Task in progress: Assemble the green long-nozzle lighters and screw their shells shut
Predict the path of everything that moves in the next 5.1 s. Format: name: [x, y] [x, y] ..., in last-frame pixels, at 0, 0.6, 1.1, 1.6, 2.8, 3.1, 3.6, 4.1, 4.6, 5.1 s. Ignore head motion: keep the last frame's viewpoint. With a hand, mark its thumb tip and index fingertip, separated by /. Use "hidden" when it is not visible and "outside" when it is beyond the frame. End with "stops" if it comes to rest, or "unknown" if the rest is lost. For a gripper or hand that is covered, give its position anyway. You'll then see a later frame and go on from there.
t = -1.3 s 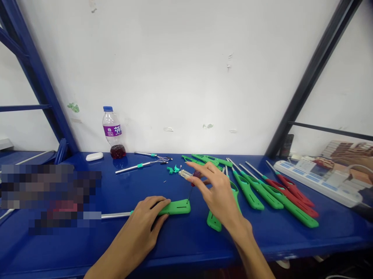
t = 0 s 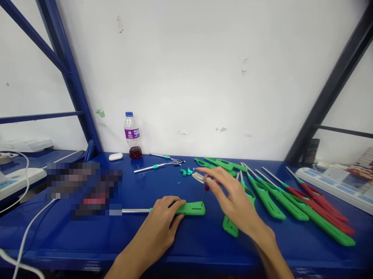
green long-nozzle lighter: [184, 209] [185, 209] [184, 207] [184, 207] [181, 206] [181, 204] [182, 205] [181, 197] stops
small screwdriver with clear and red handle: [206, 188] [207, 187] [208, 185] [207, 184] [210, 185] [208, 188] [212, 186] [219, 178] [206, 191] [206, 191]
left hand: [180, 212]/[189, 203] [181, 214]/[188, 204] [180, 212]/[188, 202] [180, 212]/[187, 201] [171, 210]/[183, 196] [170, 208]/[181, 195] [171, 206]/[183, 198] [172, 198]/[179, 188] [170, 199]/[177, 195] [163, 195]/[173, 185]
right hand: [207, 180]/[196, 171] [208, 180]/[198, 167] [208, 180]/[199, 163] [209, 179]/[197, 166] [211, 176]/[199, 167] [209, 180]/[196, 173] [213, 176]/[203, 171] [215, 175]/[216, 177] [206, 183]/[199, 187] [195, 207]/[192, 193]

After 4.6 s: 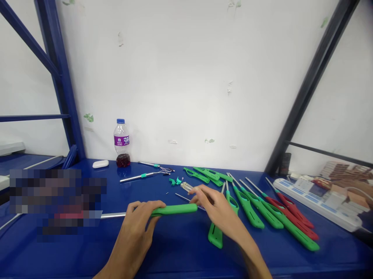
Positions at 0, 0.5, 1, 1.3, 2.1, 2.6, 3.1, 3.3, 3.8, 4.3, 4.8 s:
green long-nozzle lighter: [166, 210] [167, 211] [180, 194] [201, 180] [198, 180] [176, 203] [178, 204] [179, 202] [172, 207] [168, 214] [167, 211]
left hand: [157, 211]/[165, 207] [150, 206]/[161, 196] [143, 201]/[153, 182] [143, 204]/[154, 196] [149, 205]/[158, 197] [150, 207]/[159, 195] [156, 212]/[162, 198] [157, 211]/[164, 197] [159, 211]/[163, 204] [151, 213]/[163, 205] [151, 215]/[163, 203]
right hand: [193, 193]/[186, 198] [182, 218]/[179, 204] [187, 210]/[183, 188] [198, 193]/[208, 190] [200, 198]/[205, 192] [187, 199]/[182, 196] [189, 196]/[185, 198] [190, 198]/[187, 198] [189, 211]/[184, 206] [180, 223]/[174, 209] [180, 220]/[174, 208]

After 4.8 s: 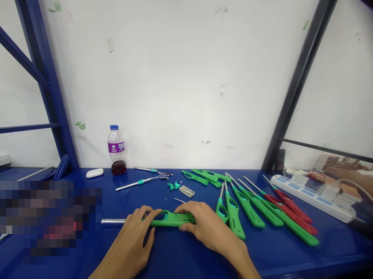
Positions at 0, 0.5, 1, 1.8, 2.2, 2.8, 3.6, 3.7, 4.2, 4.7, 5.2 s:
green long-nozzle lighter: [167, 219] [169, 220] [171, 223] [147, 241] [139, 240] [167, 210] [318, 216] [319, 218] [290, 204] [294, 203] [294, 203]
left hand: [150, 224]/[163, 210] [156, 229]/[162, 203] [159, 222]/[170, 218] [154, 219]/[151, 228] [145, 212]/[139, 227] [149, 212]/[152, 207] [150, 213]/[153, 211] [150, 214]/[153, 212] [153, 217]/[155, 216] stops
right hand: [181, 227]/[174, 215] [195, 199]/[187, 188] [189, 228]/[186, 212] [159, 274]/[153, 250] outside/[150, 268] [185, 236]/[176, 231] [330, 223]/[321, 224] [331, 224]/[324, 225] [305, 206]/[303, 209] [207, 178]/[207, 173] [200, 183]/[201, 177]

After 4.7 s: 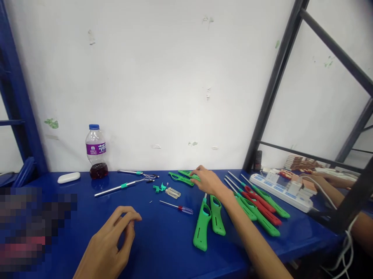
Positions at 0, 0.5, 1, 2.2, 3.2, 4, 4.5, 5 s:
green lighter shell half: [182, 179] [182, 179] [181, 180] [160, 192] [152, 248] [152, 246] [153, 245] [156, 245]
metal nozzle tube with teal collar and wires: [124, 185] [124, 185] [124, 185] [132, 170] [105, 244] [106, 256] [102, 257] [107, 257]
left hand: [134, 222]/[140, 218] [133, 222]/[140, 219] [131, 174]/[134, 167] [136, 172]/[138, 170] [109, 234]/[118, 240] [115, 255]/[122, 248] [117, 257]/[121, 261] [120, 254]/[125, 261]
right hand: [192, 179]/[193, 174] [186, 185]/[187, 178] [187, 185]/[188, 179] [168, 200]/[171, 191] [166, 253]/[167, 239] [166, 251]/[167, 237] [166, 251]/[168, 237] [163, 267]/[170, 234]

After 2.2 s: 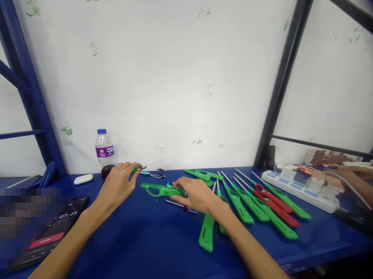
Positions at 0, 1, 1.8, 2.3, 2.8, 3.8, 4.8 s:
green lighter shell half: [164, 191] [156, 245] [156, 243] [158, 242] [160, 243] [157, 248] [162, 240]
metal nozzle tube with teal collar and wires: [136, 170] [113, 239] [114, 250] [111, 251] [116, 251] [116, 251] [125, 247]
left hand: [140, 171]/[142, 169] [114, 230]/[124, 236] [122, 250]/[129, 244] [124, 252]/[127, 256] [126, 250]/[132, 256] [125, 249]/[132, 250] [142, 235]/[149, 239]
right hand: [172, 199]/[175, 190] [170, 251]/[171, 237] [170, 248]/[171, 235] [170, 249]/[172, 235] [166, 264]/[173, 232] [161, 243]/[167, 246] [165, 238]/[170, 241]

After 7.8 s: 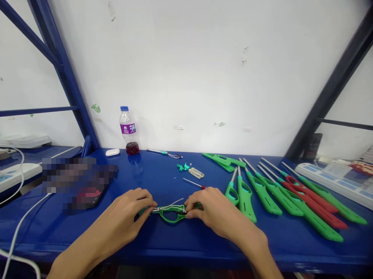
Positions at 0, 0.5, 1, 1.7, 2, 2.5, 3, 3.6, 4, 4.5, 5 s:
small teal plastic trigger: [180, 167] [180, 167] [178, 162] [174, 209] [173, 210] [175, 212] [170, 210] [172, 212] [172, 212] [174, 208] [175, 207]
left hand: [153, 206]/[157, 211] [178, 167]/[183, 164] [174, 164]/[177, 164] [164, 206]/[172, 207] [163, 209]/[171, 210] [166, 209]/[173, 211] [162, 206]/[170, 208] [163, 210]/[168, 214] [162, 210]/[168, 214] [164, 206]/[171, 209] [165, 204]/[173, 207]

